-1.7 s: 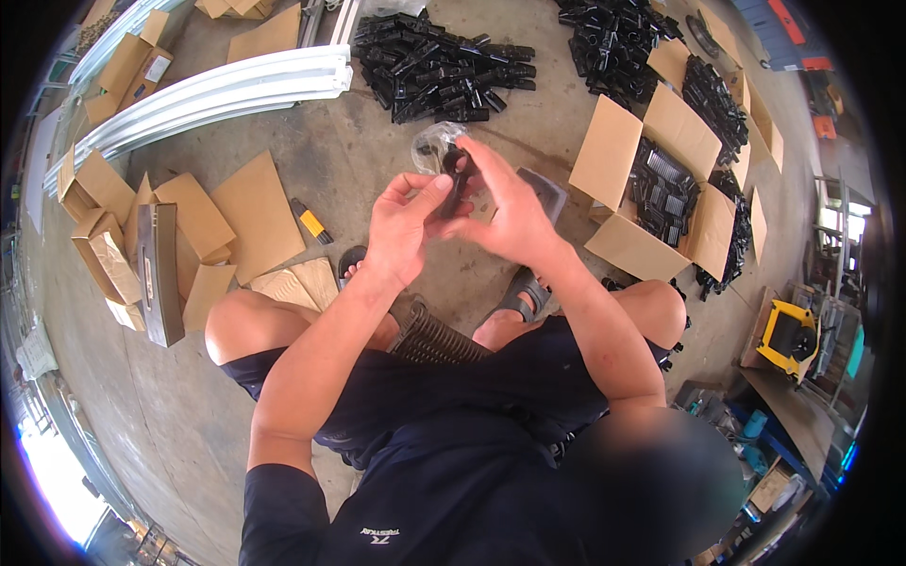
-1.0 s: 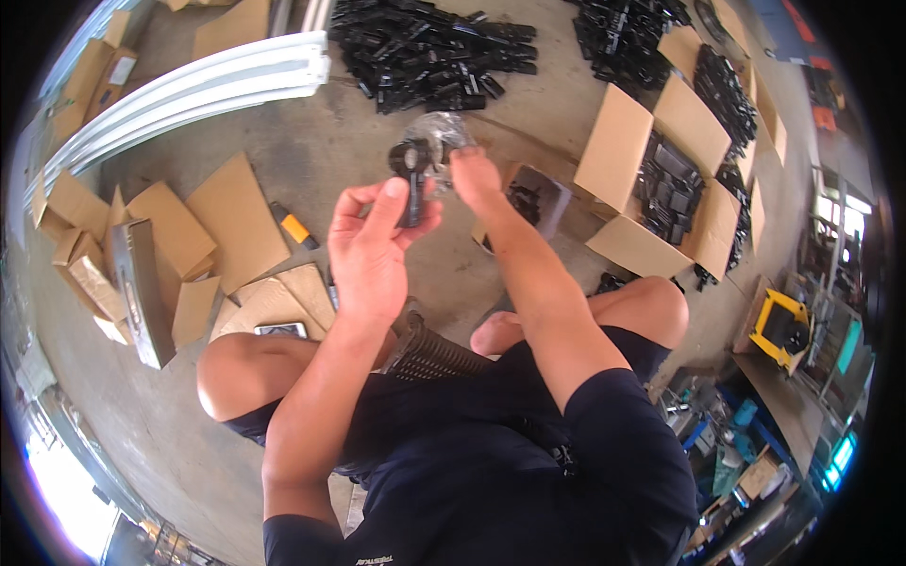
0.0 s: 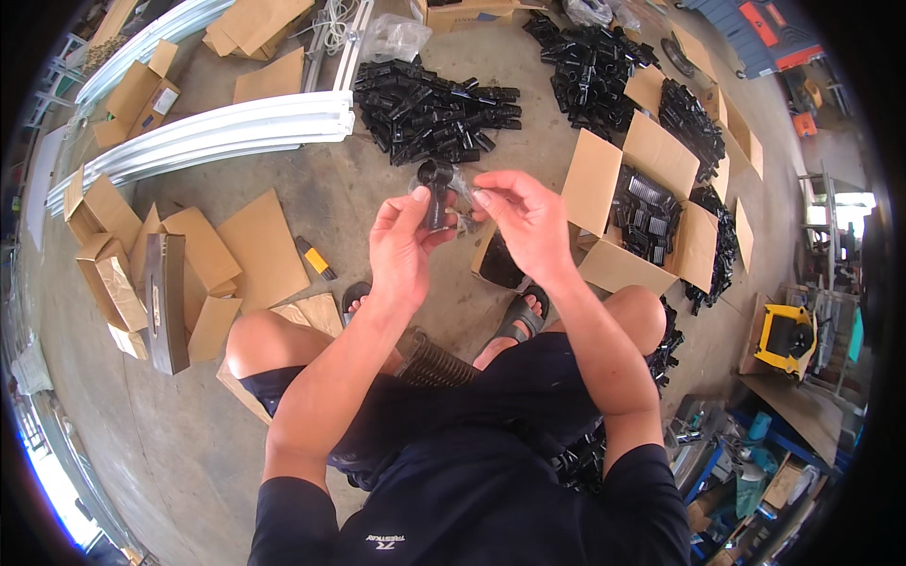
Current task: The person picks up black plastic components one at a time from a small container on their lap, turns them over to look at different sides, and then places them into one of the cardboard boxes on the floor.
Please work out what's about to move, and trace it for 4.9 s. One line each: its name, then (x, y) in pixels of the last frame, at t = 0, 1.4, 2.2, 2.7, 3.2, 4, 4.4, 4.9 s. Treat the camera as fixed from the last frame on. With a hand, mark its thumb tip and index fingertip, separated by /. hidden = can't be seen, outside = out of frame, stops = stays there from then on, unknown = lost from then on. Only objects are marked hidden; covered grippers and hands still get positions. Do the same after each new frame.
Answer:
black pipe joint clamp: (436, 192) (453, 194) (442, 203) (432, 200) (436, 205) (330, 222) (323, 225) (316, 228)
left hand: (418, 189)/(422, 203) (439, 192)/(433, 199) (429, 205)/(423, 212) (419, 200)/(417, 208) (423, 202)/(420, 211) (325, 214)/(318, 224) (373, 177)/(383, 176) (457, 224)/(464, 231)
right hand: (481, 200)/(477, 184) (470, 202)/(473, 192) (451, 212)/(474, 206) (444, 218)/(465, 210) (453, 217)/(462, 207) (469, 207)/(490, 215) (624, 152)/(630, 161) (614, 219)/(619, 214)

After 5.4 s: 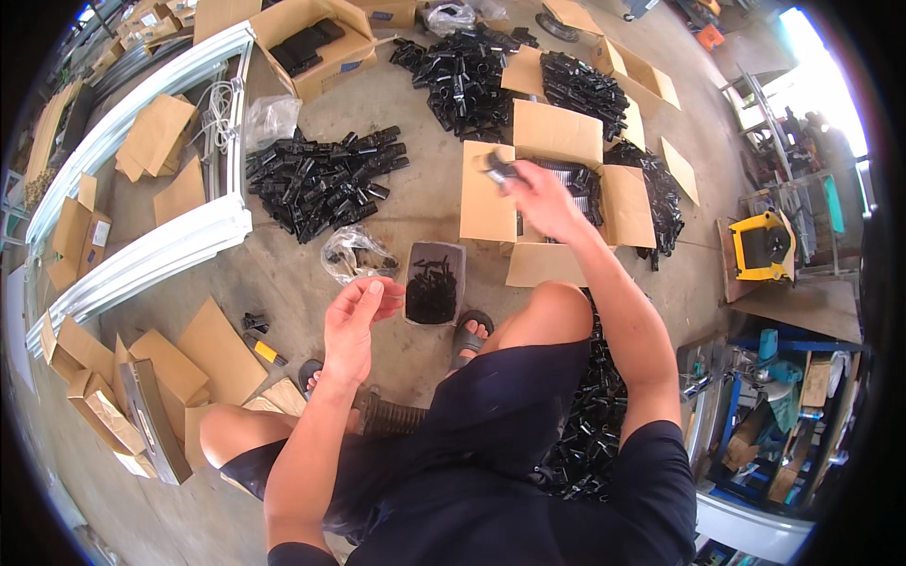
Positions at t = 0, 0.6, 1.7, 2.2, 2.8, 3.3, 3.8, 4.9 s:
black pipe joint clamp: (500, 171) (327, 297) (325, 284) (323, 296) (325, 299) (328, 294) (327, 288) (356, 291)
left hand: (375, 285)/(389, 283) (314, 292)/(324, 289) (325, 297)/(331, 276) (315, 293)/(326, 274) (317, 291)/(323, 277) (322, 297)/(331, 278) (335, 301)/(343, 287) (363, 317)/(352, 288)
right hand: (509, 186)/(504, 184) (339, 298)/(334, 284) (346, 295)/(338, 256) (347, 321)/(324, 284) (350, 325)/(335, 293) (351, 318)/(334, 279) (349, 315)/(342, 269) (359, 301)/(347, 268)

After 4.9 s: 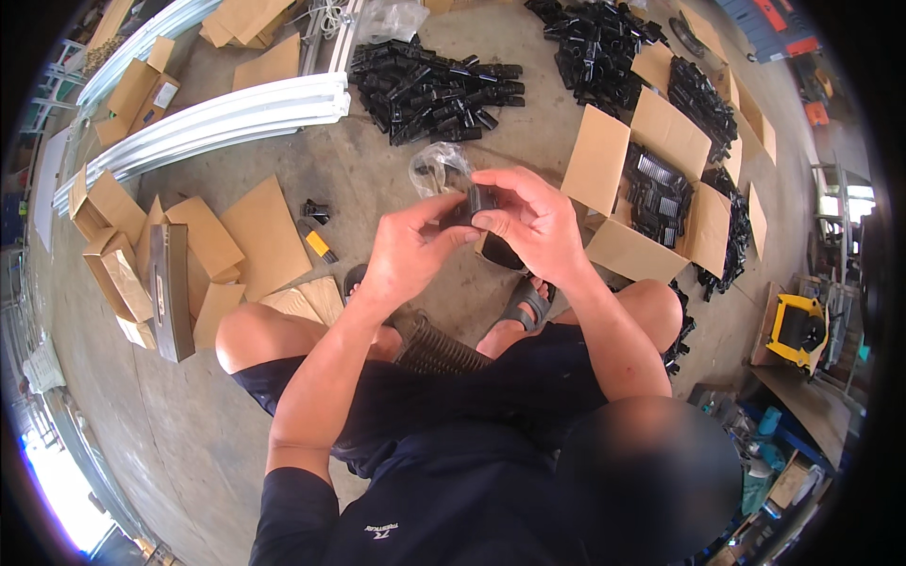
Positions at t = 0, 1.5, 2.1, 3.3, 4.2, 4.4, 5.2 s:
black pipe joint clamp: (473, 205) (472, 202) (446, 203) (444, 194) (451, 184) (448, 183) (440, 194)
left hand: (468, 234)/(463, 201) (460, 218)/(457, 189) (443, 221)/(438, 194) (434, 214)/(432, 195) (453, 206)/(447, 184) (450, 205)/(442, 183) (422, 184)/(445, 189)
right hand: (478, 216)/(478, 177) (534, 174)/(520, 170) (480, 210)/(456, 190) (459, 217)/(443, 198) (460, 188)/(454, 154) stops

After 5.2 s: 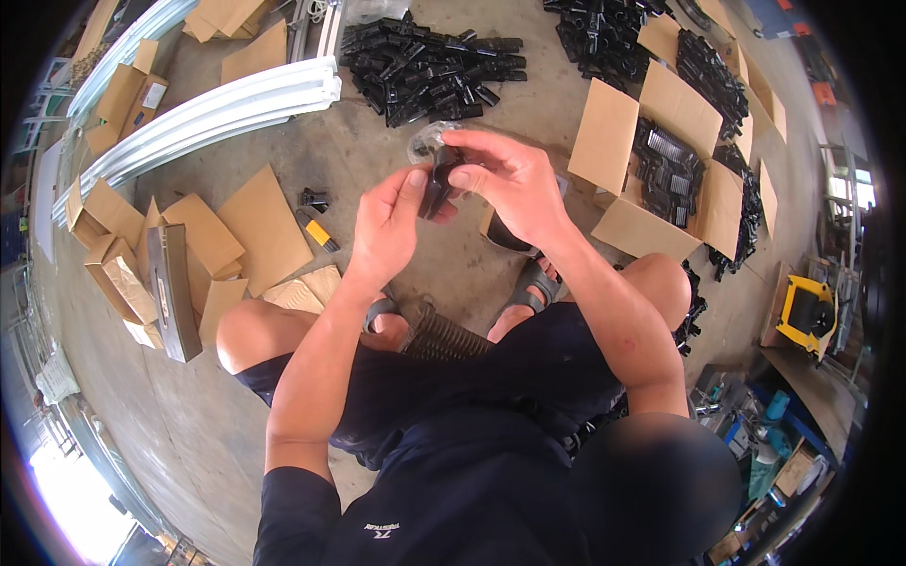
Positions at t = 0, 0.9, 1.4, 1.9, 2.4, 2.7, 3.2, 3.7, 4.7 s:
black pipe joint clamp: (439, 181) (436, 204) (444, 196) (440, 205) (452, 198) (454, 200) (451, 202) (408, 175) (360, 148)
left hand: (419, 171)/(444, 175) (417, 187)/(452, 200) (419, 176)/(454, 191) (423, 184)/(456, 203) (439, 185)/(465, 196) (445, 192)/(471, 204) (443, 190)/(466, 195) (395, 174)/(423, 174) (349, 146)/(384, 140)
right hand: (454, 173)/(447, 140) (426, 180)/(435, 169) (455, 169)/(459, 156) (437, 174)/(448, 169) (453, 164)/(457, 161) (452, 169)/(457, 163) (449, 169)/(454, 170) (408, 544)/(337, 547) (486, 137)/(488, 137)

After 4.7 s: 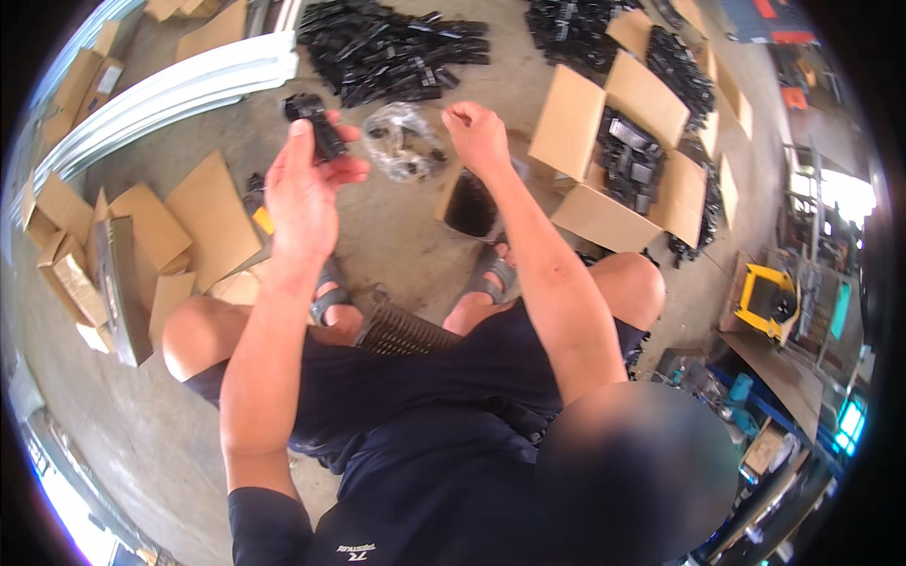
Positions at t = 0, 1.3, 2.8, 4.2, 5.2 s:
black pipe joint clamp: (314, 126) (399, 136) (389, 133) (408, 133) (412, 134)
left hand: (303, 124)/(341, 118) (385, 136)/(413, 138) (367, 131)/(406, 128) (397, 139)/(418, 134) (401, 139)/(426, 133)
right hand: (447, 119)/(448, 119) (432, 149)/(425, 159) (446, 132)/(437, 117) (427, 138)/(438, 139) (436, 139)/(445, 131)

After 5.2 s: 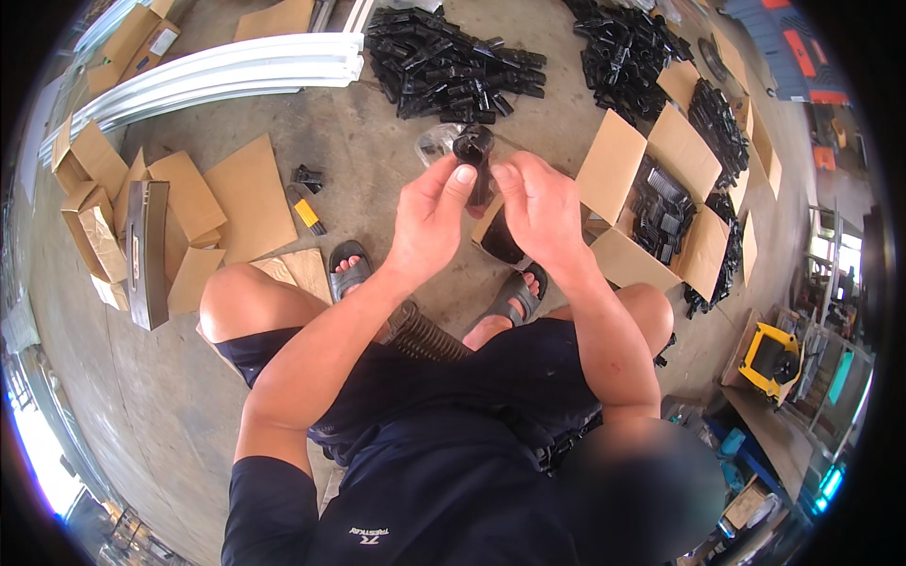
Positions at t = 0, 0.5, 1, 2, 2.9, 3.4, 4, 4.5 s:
black pipe joint clamp: (474, 160) (483, 162) (493, 167) (489, 169) (293, 118) stops
black pipe joint clamp: hidden hidden hidden hidden hidden (641, 227) (651, 227) (679, 186)
left hand: (470, 165)/(490, 163) (475, 167)/(495, 165) (487, 178)/(497, 172) (480, 176)/(498, 182) (369, 199)/(354, 204) (322, 223)/(296, 222) (283, 217)/(261, 227) (347, 106)/(344, 106)
right hand: (499, 170)/(508, 164) (498, 167)/(506, 155) (503, 167)/(500, 160) (496, 166)/(515, 183) (677, 178)/(674, 185) (633, 230)/(650, 223) (639, 227)/(651, 220) (676, 190)/(674, 183)

